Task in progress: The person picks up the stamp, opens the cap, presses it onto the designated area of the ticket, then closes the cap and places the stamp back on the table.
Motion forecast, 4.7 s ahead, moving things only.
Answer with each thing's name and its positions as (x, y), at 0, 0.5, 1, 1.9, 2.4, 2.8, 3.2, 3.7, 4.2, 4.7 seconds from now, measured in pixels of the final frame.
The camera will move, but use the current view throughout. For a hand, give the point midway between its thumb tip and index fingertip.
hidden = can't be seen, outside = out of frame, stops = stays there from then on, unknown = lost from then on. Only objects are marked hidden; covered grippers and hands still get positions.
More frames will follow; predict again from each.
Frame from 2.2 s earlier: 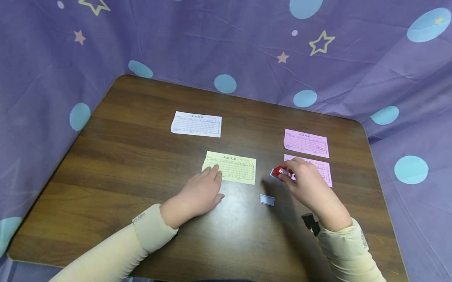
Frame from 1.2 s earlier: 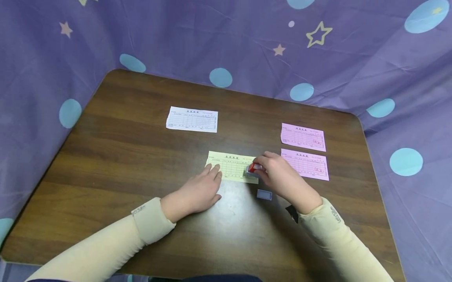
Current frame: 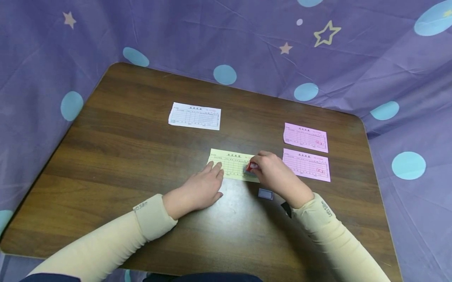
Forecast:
red stamp: (250, 167) (250, 167) (250, 167) (260, 160) (278, 162) (282, 163) stops
yellow ticket: (234, 165) (234, 165) (234, 164) (234, 164) (237, 164) (247, 152) (255, 132) (259, 127) stops
left hand: (217, 183) (217, 183) (217, 183) (217, 183) (220, 180) (229, 168) (236, 148) (240, 141) (240, 141) (224, 137)
right hand: (246, 167) (246, 168) (246, 169) (257, 162) (276, 164) (280, 165) stops

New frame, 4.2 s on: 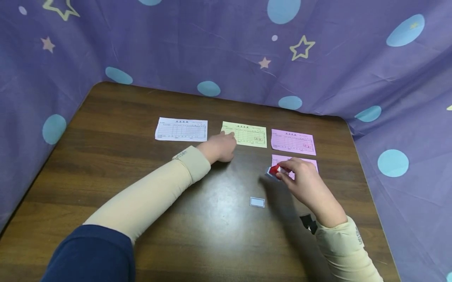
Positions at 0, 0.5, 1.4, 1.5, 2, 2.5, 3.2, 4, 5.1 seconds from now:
red stamp: (274, 170) (271, 171) (257, 175) (257, 175) (259, 174) (259, 174) (259, 174) (247, 180) (239, 180)
white ticket: (182, 129) (182, 129) (183, 131) (183, 131) (183, 130) (184, 134) (200, 163) (217, 179) (219, 178)
left hand: (228, 150) (211, 146) (169, 144) (168, 141) (170, 141) (174, 148) (188, 179) (205, 198) (208, 197)
right hand: (272, 172) (269, 173) (255, 177) (255, 177) (257, 177) (257, 176) (256, 176) (243, 181) (236, 180)

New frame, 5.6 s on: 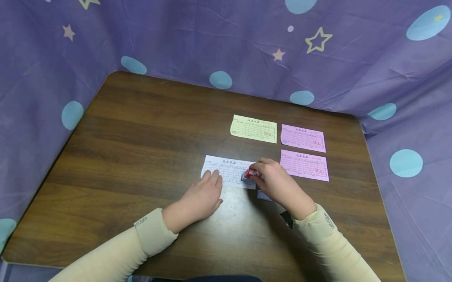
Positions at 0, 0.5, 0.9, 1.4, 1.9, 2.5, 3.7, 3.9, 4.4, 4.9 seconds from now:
red stamp: (249, 174) (248, 174) (247, 174) (246, 174) (246, 174) (251, 166) (287, 167) (289, 167) (293, 167) (294, 166)
white ticket: (229, 172) (229, 172) (229, 172) (228, 172) (229, 172) (229, 172) (252, 159) (254, 156) stops
left hand: (216, 189) (216, 189) (215, 189) (215, 189) (215, 190) (215, 190) (236, 176) (238, 172) stops
right hand: (245, 174) (243, 175) (242, 176) (242, 175) (241, 176) (248, 168) (286, 168) (289, 168) (292, 168) (294, 168)

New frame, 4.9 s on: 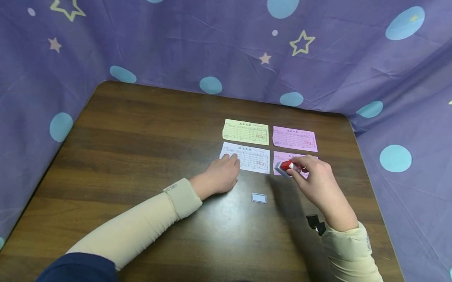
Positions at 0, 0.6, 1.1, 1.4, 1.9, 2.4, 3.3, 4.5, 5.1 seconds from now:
red stamp: (285, 166) (281, 171) (284, 184) (286, 184) (286, 184) (285, 183) (270, 178) (261, 183) (258, 183)
clear stamp cap: (259, 197) (259, 197) (259, 197) (261, 198) (261, 197) (261, 196) (247, 184) stops
left hand: (232, 171) (234, 192) (239, 199) (249, 199) (250, 198) (250, 195) (244, 185) stops
right hand: (285, 168) (279, 173) (284, 186) (285, 186) (286, 186) (284, 186) (268, 180) (259, 184) (257, 187)

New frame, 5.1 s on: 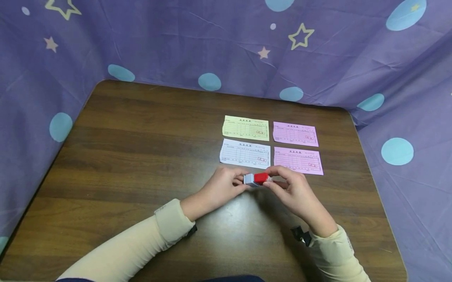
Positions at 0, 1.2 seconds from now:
red stamp: (259, 179) (291, 181)
clear stamp cap: (248, 179) (282, 182)
left hand: (246, 182) (221, 166)
right hand: (258, 182) (290, 182)

